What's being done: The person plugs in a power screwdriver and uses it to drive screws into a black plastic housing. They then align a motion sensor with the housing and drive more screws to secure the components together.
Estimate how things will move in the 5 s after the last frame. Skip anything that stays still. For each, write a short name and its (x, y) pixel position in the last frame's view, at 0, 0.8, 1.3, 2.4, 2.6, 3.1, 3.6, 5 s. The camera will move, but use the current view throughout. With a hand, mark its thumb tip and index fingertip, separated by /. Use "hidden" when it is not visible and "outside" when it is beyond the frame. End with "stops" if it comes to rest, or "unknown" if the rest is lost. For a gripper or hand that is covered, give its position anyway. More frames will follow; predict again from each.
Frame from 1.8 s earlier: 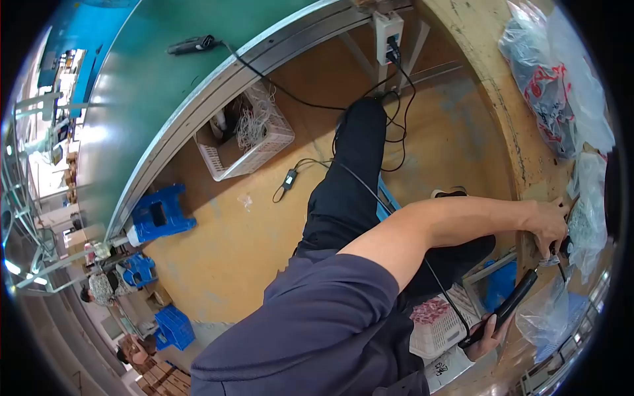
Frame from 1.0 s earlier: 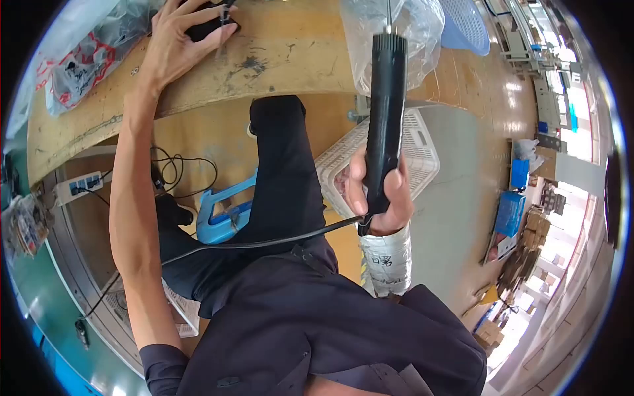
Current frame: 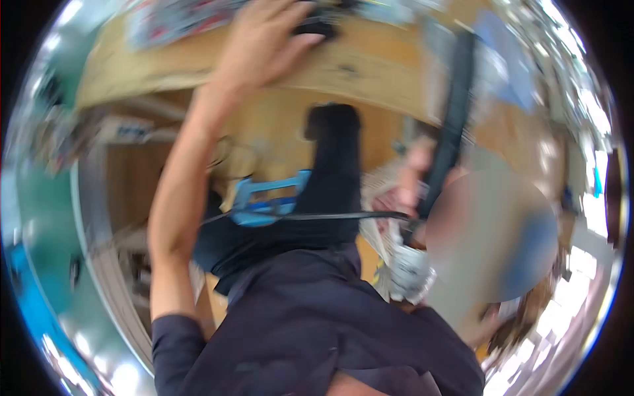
black corded electric screwdriver: (451, 124) (47, 254) hidden (161, 131) (175, 117) (153, 143) (99, 266) (372, 181)
black plastic housing with sensor and wires: (315, 22) hidden hidden hidden hidden hidden hidden (297, 20)
black power adapter with white label: (224, 255) (224, 255) (233, 263) (227, 253) (227, 253) (227, 253) (227, 253) hidden
left hand: (314, 40)/(304, 2) (251, 306)/(250, 306) (247, 324)/(251, 316) (121, 133)/(135, 127) (125, 129)/(135, 124) (127, 128)/(138, 126) (213, 264)/(214, 264) (222, 161)/(221, 145)
right hand: (471, 176)/(438, 145) (59, 314)/(52, 202) unknown

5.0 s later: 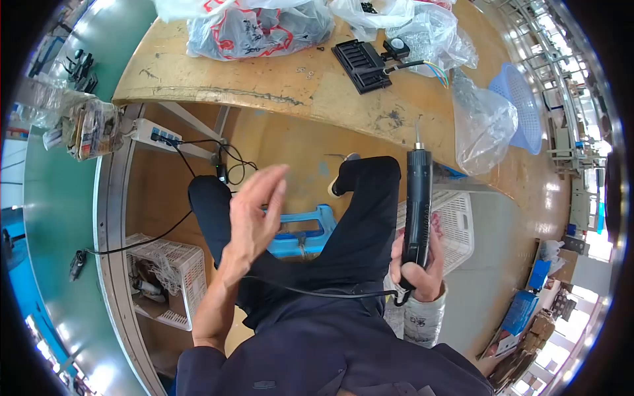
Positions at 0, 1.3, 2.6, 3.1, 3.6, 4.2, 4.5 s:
black corded electric screwdriver: (417, 218) hidden (239, 289) (227, 280) (231, 279) (215, 254) (177, 245)
black power adapter with white label: hidden (208, 284) (218, 254) (183, 305) (186, 315) (219, 276) (177, 309)
left hand: (282, 185)/(284, 170) (194, 298)/(193, 290) (193, 268)/(200, 257) (159, 328)/(154, 309) (158, 340)/(151, 320) (205, 283)/(205, 273) (159, 313)/(159, 297)
right hand: (404, 270)/(409, 221) (182, 346)/(174, 260) (255, 327)/(249, 284) (236, 316)/(239, 271) (240, 314)/(243, 271) (217, 277)/(223, 257) (190, 274)/(183, 241)

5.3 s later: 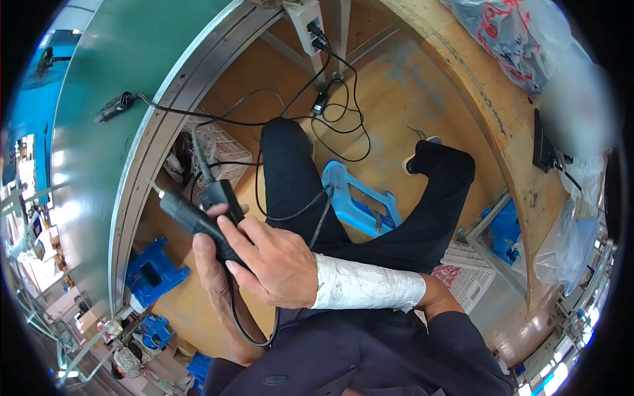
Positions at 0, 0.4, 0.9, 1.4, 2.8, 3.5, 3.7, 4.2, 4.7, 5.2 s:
black corded electric screwdriver: (203, 226) (224, 217) (233, 195) (241, 187) (228, 208) (441, 256) (427, 245) (441, 261) (499, 250) (499, 253)
black power adapter with white label: (222, 203) (229, 186) (242, 169) (249, 165) (222, 182) (241, 224) (233, 222) (251, 210) hidden hidden
black power plug with cord: (315, 29) (315, 29) (318, 32) (321, 42) (320, 41) (320, 41) (320, 41) (320, 41) (320, 41) hidden
left hand: (189, 233)/(217, 209) (205, 206)/(228, 206) (220, 184)/(239, 190) (225, 173)/(243, 179) (245, 198)/(244, 192) (219, 230)/(236, 212) (219, 217)/(224, 207) (247, 195)/(253, 198) (514, 138)/(519, 136) (538, 110)/(535, 102)
right hand: (236, 268)/(226, 220) (321, 36)/(331, 38) (326, 40)/(333, 45) (326, 46)/(332, 52) (255, 259)/(250, 199) (418, 299)/(430, 249) (406, 290)/(411, 266) (422, 293)/(430, 267) (489, 279)/(488, 253) (492, 276)/(492, 250)

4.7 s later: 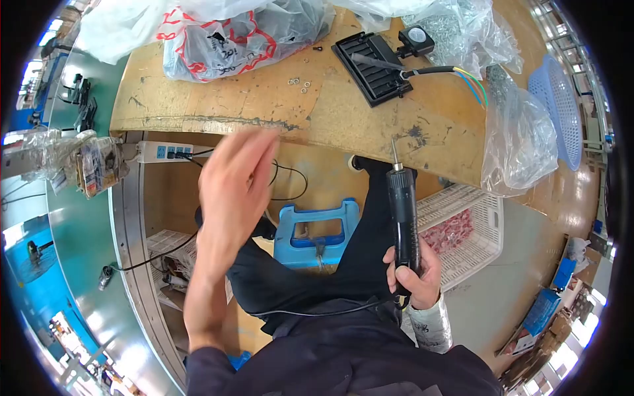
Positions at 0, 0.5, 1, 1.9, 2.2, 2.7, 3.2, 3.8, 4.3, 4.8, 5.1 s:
black corded electric screwdriver: (404, 226) (409, 227) (424, 207) (427, 192) (425, 188) (424, 185) (422, 185) (426, 182) (435, 181) (480, 251) (470, 265)
black plastic housing with sensor and wires: (371, 68) (371, 68) (371, 68) (375, 70) (377, 71) (377, 72) (370, 76) (372, 72) (373, 82) (406, 109) (397, 99)
left hand: (267, 145)/(272, 135) (320, 52)/(314, 47) (370, 92)/(379, 48) (393, 100)/(404, 52) (394, 101)/(404, 54) (397, 102)/(399, 56) (382, 103)/(396, 61) (385, 98)/(407, 66) (387, 102)/(406, 73) (407, 136)/(428, 88) (407, 344)/(406, 316)
right hand: (399, 269)/(398, 233) (406, 262)/(404, 226) (420, 256)/(421, 215) (430, 238)/(427, 204) (427, 235)/(426, 197) (425, 232)/(426, 191) (424, 231)/(429, 188) (430, 227)/(435, 188) (439, 221)/(455, 174) (478, 294)/(453, 245) (482, 306)/(443, 251)

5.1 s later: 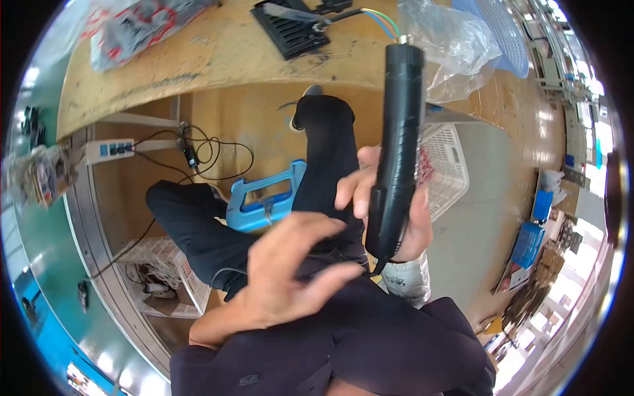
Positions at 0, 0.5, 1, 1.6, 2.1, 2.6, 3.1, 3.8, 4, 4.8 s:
black corded electric screwdriver: (398, 148) (357, 207) (229, 265) (249, 237) (344, 168) (350, 132) (352, 125) (357, 130) (355, 130) (349, 133)
black plastic housing with sensor and wires: (290, 27) (290, 27) (290, 27) (290, 27) (290, 27) (295, 32) (296, 32) (296, 30) (295, 28) (307, 17)
left hand: (356, 270)/(338, 228) (335, 309)/(314, 258) (193, 258)/(256, 247) (215, 226)/(273, 227) (350, 188)/(328, 192) (305, 51)/(309, 1) (306, 50)/(314, 7) (306, 48)/(319, 13) (307, 50)/(318, 10) (340, 100)/(357, 119)
right hand: (434, 196)/(362, 144) (382, 268)/(340, 181) (275, 306)/(283, 295) (297, 283)/(300, 278) (340, 218)/(373, 169) (355, 172)/(354, 130) (369, 160)/(351, 132) (370, 157)/(360, 126) (365, 160)/(360, 123) (390, 181)/(389, 165)

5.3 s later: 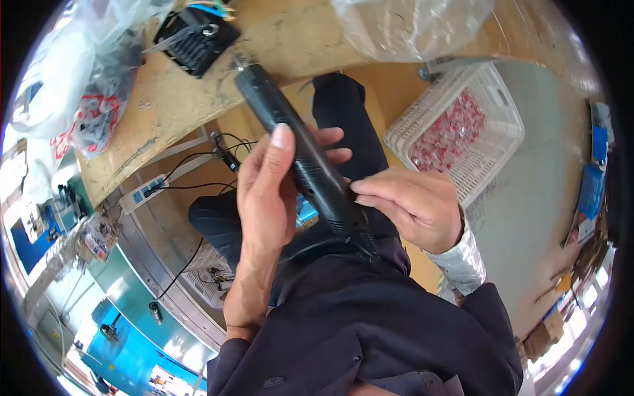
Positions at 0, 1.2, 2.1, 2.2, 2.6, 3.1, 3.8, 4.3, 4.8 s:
black corded electric screwdriver: (301, 155) (304, 134) (304, 123) (306, 122) (321, 131) (316, 136) (316, 133) (306, 128) (343, 150)
black plastic housing with sensor and wires: (196, 41) (194, 44) (202, 45) (197, 46) (207, 49) (200, 46) (199, 46) (195, 49) (216, 64)
left hand: (276, 126)/(320, 130) (213, 62)/(186, 5) (207, 61)/(195, 9) (208, 62)/(196, 10) (216, 71)/(214, 21) (215, 72)/(216, 24) (209, 76)/(216, 26) (207, 72)/(211, 29) (237, 97)/(233, 43)
right hand: (364, 204)/(361, 186) (319, 201)/(323, 124) (315, 189)/(321, 113) (316, 188)/(322, 113) (338, 201)/(334, 116) (323, 207)/(330, 124) (322, 197)/(330, 121) (317, 192)/(316, 114) (368, 193)/(345, 134)

